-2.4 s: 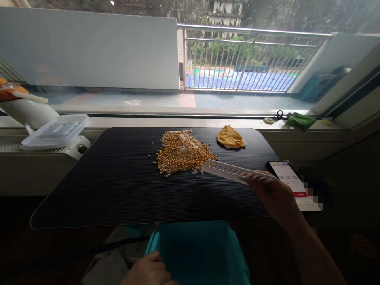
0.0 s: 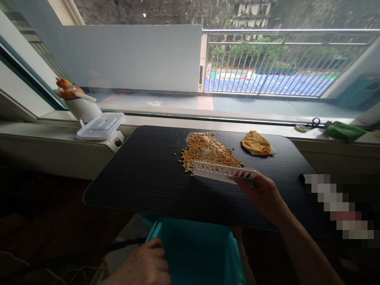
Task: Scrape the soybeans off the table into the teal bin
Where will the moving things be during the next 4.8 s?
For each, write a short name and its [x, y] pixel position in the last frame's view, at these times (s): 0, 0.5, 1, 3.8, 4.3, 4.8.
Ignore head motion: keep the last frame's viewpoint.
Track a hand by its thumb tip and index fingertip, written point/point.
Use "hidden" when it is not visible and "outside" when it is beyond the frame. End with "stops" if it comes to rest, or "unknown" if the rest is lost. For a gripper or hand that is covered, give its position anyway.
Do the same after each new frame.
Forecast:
white slotted plastic scraper: [223, 173] [215, 179] [192, 184] [220, 170] [217, 171] [211, 206]
teal plastic bin: [195, 253] [180, 252] [164, 251] [178, 248] [177, 250] [177, 252]
right hand: [236, 178]/[232, 176] [227, 184]/[223, 182] [203, 185]/[199, 184] [229, 176]/[227, 173] [228, 176]/[226, 175] [226, 201]/[221, 199]

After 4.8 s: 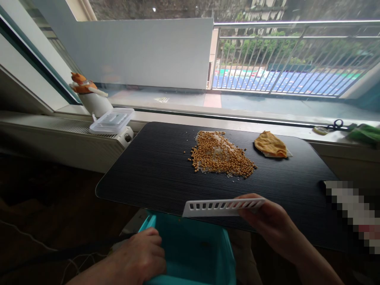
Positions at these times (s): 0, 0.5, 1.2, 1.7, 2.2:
white slotted plastic scraper: [223, 208] [226, 168] [231, 169] [228, 173] [220, 201]
left hand: outside outside outside [155, 282]/outside [153, 284]/outside
right hand: [240, 204]/[234, 201] [236, 176]/[234, 173] [240, 177]/[239, 174] [239, 181]/[237, 177] [235, 200]/[229, 197]

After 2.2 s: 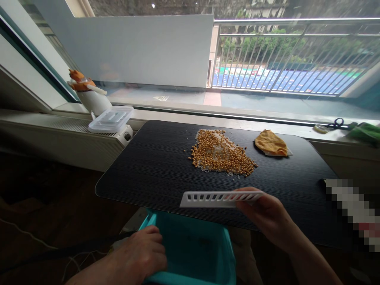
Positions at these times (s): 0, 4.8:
white slotted plastic scraper: [221, 199] [254, 186]
right hand: [236, 198]/[230, 196] [270, 197]/[265, 192]

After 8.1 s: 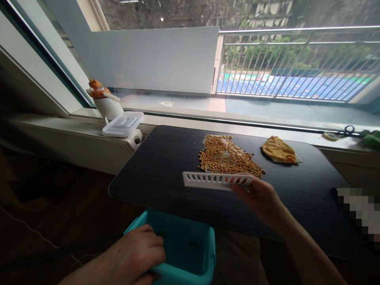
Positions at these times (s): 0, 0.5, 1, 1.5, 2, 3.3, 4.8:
white slotted plastic scraper: [217, 181] [216, 162] [219, 173] [238, 173] [231, 171] [235, 165] [213, 171]
teal plastic bin: [173, 247] [184, 249] [186, 250] [190, 252] [190, 251] [187, 251] [182, 250]
left hand: [143, 276]/[162, 272] [175, 282]/[173, 278] [160, 277]/[172, 282] [166, 280]/[174, 284] [165, 277]/[174, 284] [163, 278]/[171, 283] [155, 276]/[163, 283]
right hand: [231, 185]/[226, 182] [229, 167]/[226, 168] [234, 178]/[232, 180] [252, 181]/[249, 179] [247, 177]/[244, 176] [247, 173]/[244, 170] [225, 178]/[222, 177]

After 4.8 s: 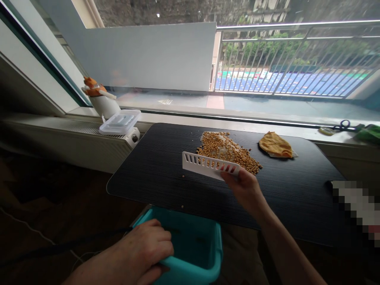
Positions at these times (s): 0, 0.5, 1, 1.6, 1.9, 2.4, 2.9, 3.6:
white slotted plastic scraper: [211, 167] [234, 172] [231, 162] [230, 164] [225, 169] [226, 204] [255, 173] [251, 174]
teal plastic bin: [180, 244] [179, 243] [187, 243] [187, 243] [188, 245] [190, 245] [197, 247] [197, 247]
left hand: [154, 268]/[161, 274] [153, 270]/[160, 275] [161, 272]/[170, 277] [159, 270]/[169, 275] [164, 267]/[172, 274] [165, 271]/[174, 276] [176, 274]/[184, 282] [172, 272]/[183, 280]
right hand: [222, 173]/[219, 173] [246, 182]/[243, 177] [244, 170]/[241, 169] [241, 170]/[238, 169] [235, 175]/[232, 173] [243, 216]/[235, 210] [266, 182]/[262, 178] [262, 183]/[261, 181]

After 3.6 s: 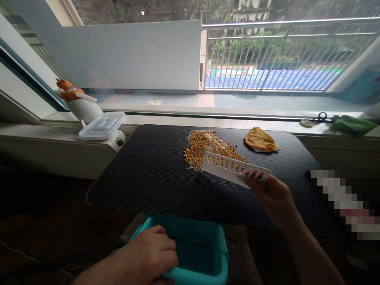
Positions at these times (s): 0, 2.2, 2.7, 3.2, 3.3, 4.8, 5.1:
white slotted plastic scraper: [235, 170] [193, 135] [188, 138] [184, 144] [180, 147] [278, 174] [275, 175]
teal plastic bin: [183, 250] hidden [170, 242] [170, 245] [169, 246] hidden hidden
pile of soybeans: [208, 151] [204, 154] [203, 155] [200, 153] [198, 153] [210, 152] [211, 152]
right hand: [246, 179]/[244, 177] [202, 135]/[202, 137] [200, 138]/[199, 139] [197, 144]/[197, 147] [194, 147]/[194, 150] [292, 184]/[291, 182] [289, 182]/[288, 182]

